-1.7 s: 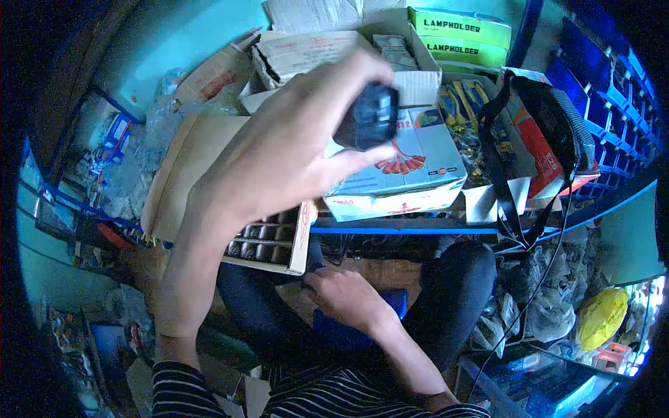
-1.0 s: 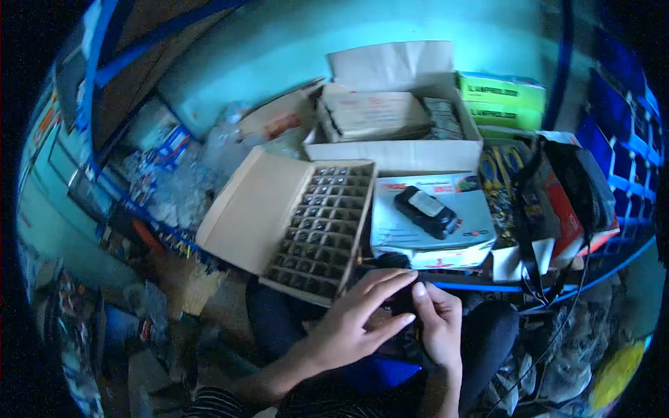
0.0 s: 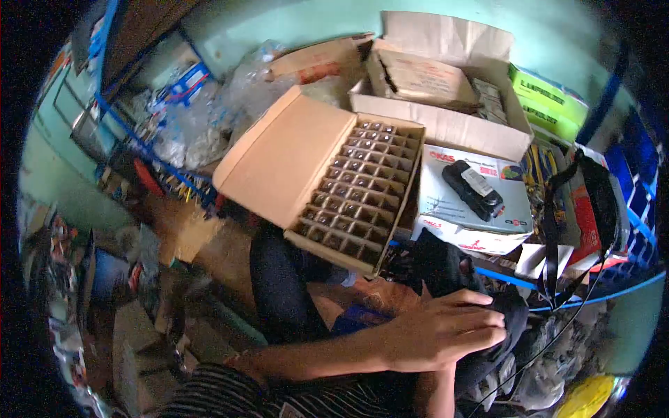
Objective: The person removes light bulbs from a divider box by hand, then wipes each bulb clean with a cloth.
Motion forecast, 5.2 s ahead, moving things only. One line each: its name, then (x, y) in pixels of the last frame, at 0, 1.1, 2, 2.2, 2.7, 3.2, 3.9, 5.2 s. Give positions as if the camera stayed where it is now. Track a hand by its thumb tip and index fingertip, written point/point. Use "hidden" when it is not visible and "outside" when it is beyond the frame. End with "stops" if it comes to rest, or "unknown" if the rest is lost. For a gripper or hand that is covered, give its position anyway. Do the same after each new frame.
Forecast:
black cloth: (460, 287) (449, 316) (465, 297) (461, 289) (485, 297) (486, 297) (469, 289) (469, 294)
small clear light bulb: hidden hidden (391, 131) (389, 129) hidden hidden (468, 270) (463, 270)
left hand: (475, 347)/(501, 331) (433, 299)/(433, 281) (390, 137)/(382, 134) (390, 128)/(385, 128) (484, 288)/(492, 273) (466, 278)/(469, 262) (466, 269)/(480, 253) (466, 272)/(468, 266)
right hand: (468, 290)/(461, 266) (413, 307)/(420, 281) (455, 268)/(457, 261) (444, 266)/(452, 253) (482, 282)/(475, 269) (487, 281)/(491, 271) (476, 282)/(475, 263) (465, 292)/(465, 274)

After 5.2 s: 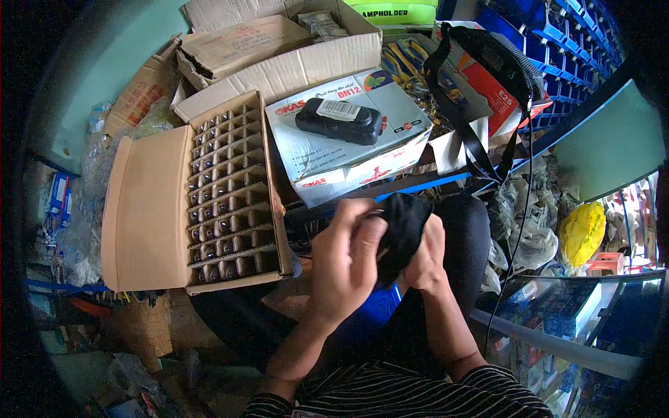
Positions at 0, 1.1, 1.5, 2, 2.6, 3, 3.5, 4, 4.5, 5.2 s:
black cloth: (399, 232) (399, 229) (422, 214) (412, 215) (402, 238) (452, 209) (442, 217) (444, 184) (408, 178) (328, 239)
small clear light bulb: (374, 213) (379, 220) (365, 218) (382, 232) (402, 247) (430, 150) (443, 83) hidden hidden hidden
left hand: (377, 216)/(377, 207) (393, 229)/(381, 206) (345, 203)/(380, 206) (398, 222)/(403, 238) (404, 238)/(397, 266) (475, 130)/(443, 171) (448, 89)/(443, 80) (483, 252)/(475, 201) (443, 227)/(422, 217) (424, 332)/(403, 293)
right hand: (393, 233)/(381, 214) (388, 230)/(381, 211) (408, 215)/(406, 198) (414, 205)/(407, 194) (395, 261)/(395, 250) (460, 189)/(450, 183) (449, 207)/(427, 200) (494, 224)/(468, 186) (461, 218)/(461, 169) (369, 246)/(386, 194)

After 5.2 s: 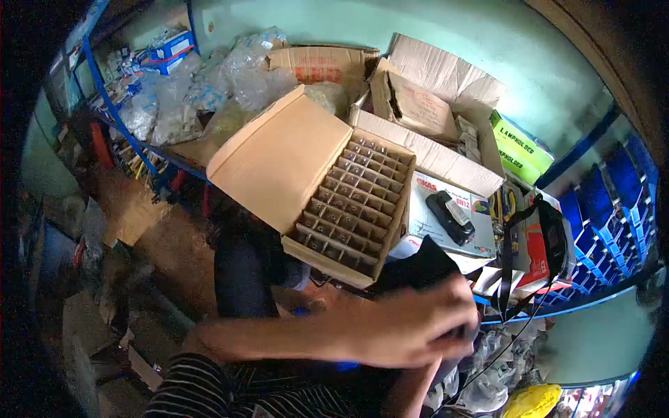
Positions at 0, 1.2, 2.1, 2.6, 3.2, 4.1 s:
black cloth: (426, 280) (453, 309) (467, 274) (470, 290) (465, 278) (476, 262)
small clear light bulb: hidden (404, 132) (453, 203) (481, 257) (466, 245) (466, 235)
left hand: (466, 348)/(471, 322) (404, 126)/(398, 125) (488, 239)/(491, 232) (484, 257)/(489, 247) (473, 236)/(479, 236) (480, 240)/(468, 219)
right hand: (434, 300)/(457, 279) (433, 285)/(445, 270) (444, 244)/(442, 247) (436, 271)/(452, 248) (439, 264)/(460, 236) (452, 249)/(468, 220)

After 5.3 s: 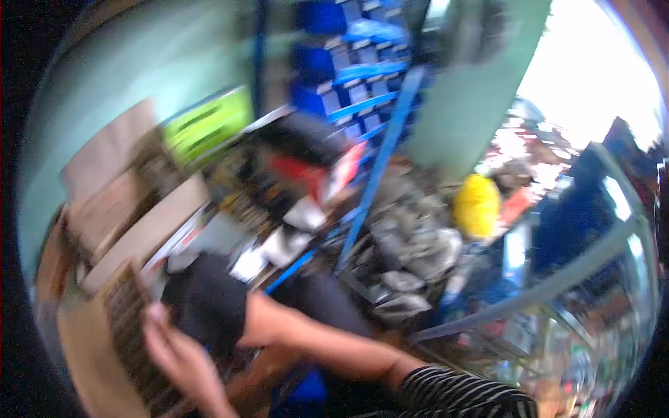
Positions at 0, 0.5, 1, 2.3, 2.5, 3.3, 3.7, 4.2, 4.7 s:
black cloth: (206, 300) (201, 310) (202, 301) (199, 308) (213, 299) (219, 284) (219, 286) (205, 303) (224, 311)
left hand: (162, 313)/(152, 300) (148, 306)/(140, 297) (151, 305)/(142, 292) (214, 199)/(212, 195) (222, 196)/(220, 189) (131, 349)/(124, 346) (137, 349)/(135, 345) (124, 323)/(120, 313) (179, 312)/(180, 298)
right hand: (209, 329)/(188, 297) (205, 334)/(175, 305) (203, 314)/(180, 287) (188, 305)/(182, 299) (200, 298)/(194, 294) (214, 281)/(204, 271) (213, 290)/(198, 275) (201, 317)/(185, 310) (201, 331)/(194, 312)

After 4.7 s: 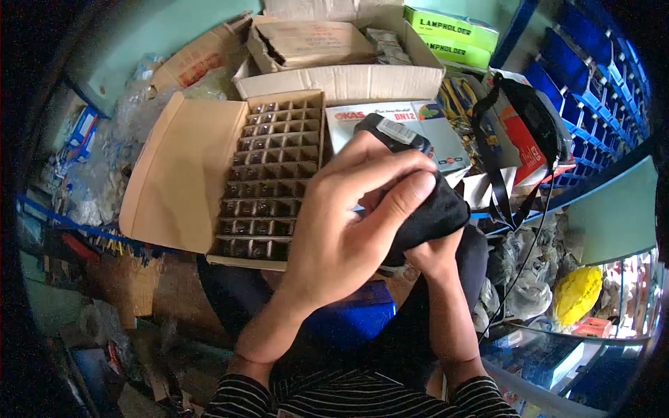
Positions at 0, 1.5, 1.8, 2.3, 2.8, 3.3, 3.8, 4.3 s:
black cloth: (431, 212) (440, 180) (428, 201) (426, 214) (411, 211) (485, 182) (526, 182) (511, 181)
small clear light bulb: hidden (393, 162) hidden hidden hidden (483, 147) (468, 115) hidden
left hand: (428, 181)/(425, 167) (396, 178)/(393, 172) (405, 174)/(393, 221) (395, 176)/(369, 229) (401, 167)/(368, 215) (495, 139)/(458, 154) (468, 114)/(458, 107) (362, 103)/(351, 94)
right hand: (384, 211)/(391, 188) (404, 182)/(413, 146) (402, 195)/(408, 166) (384, 223)/(398, 184) (394, 199)/(396, 173) (477, 162)/(473, 147) (548, 171)/(545, 162) (522, 173)/(518, 157)

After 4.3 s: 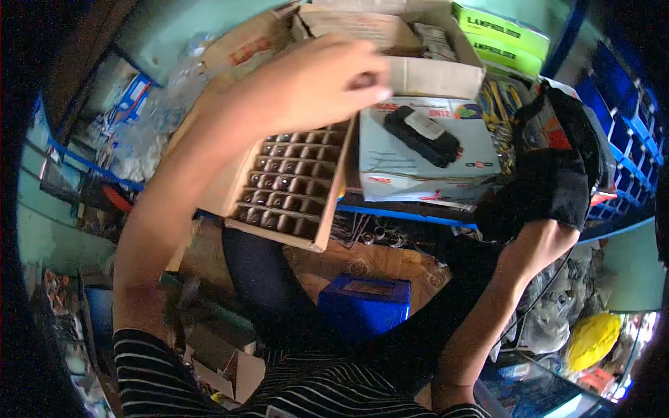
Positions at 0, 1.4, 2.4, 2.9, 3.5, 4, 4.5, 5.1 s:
black cloth: (538, 196) (442, 164) (448, 162) (440, 172) (433, 172) (429, 158) (445, 182) (453, 230)
small clear light bulb: hidden (426, 134) (434, 146) (415, 170) (395, 160) (394, 147) (480, 156) (507, 180)
left hand: (380, 92)/(372, 83) (411, 140)/(402, 127) (418, 186)/(403, 139) (410, 178)/(400, 154) (370, 153)/(408, 155) (389, 166)/(391, 160) (404, 177)/(387, 176) (440, 199)/(457, 193)
right hand: (550, 189)/(550, 171) (412, 165)/(421, 137) (436, 168)/(440, 149) (441, 173)/(433, 153) (453, 170)/(453, 173) (435, 167)/(429, 148) (464, 168)/(464, 141) (511, 191)/(486, 159)

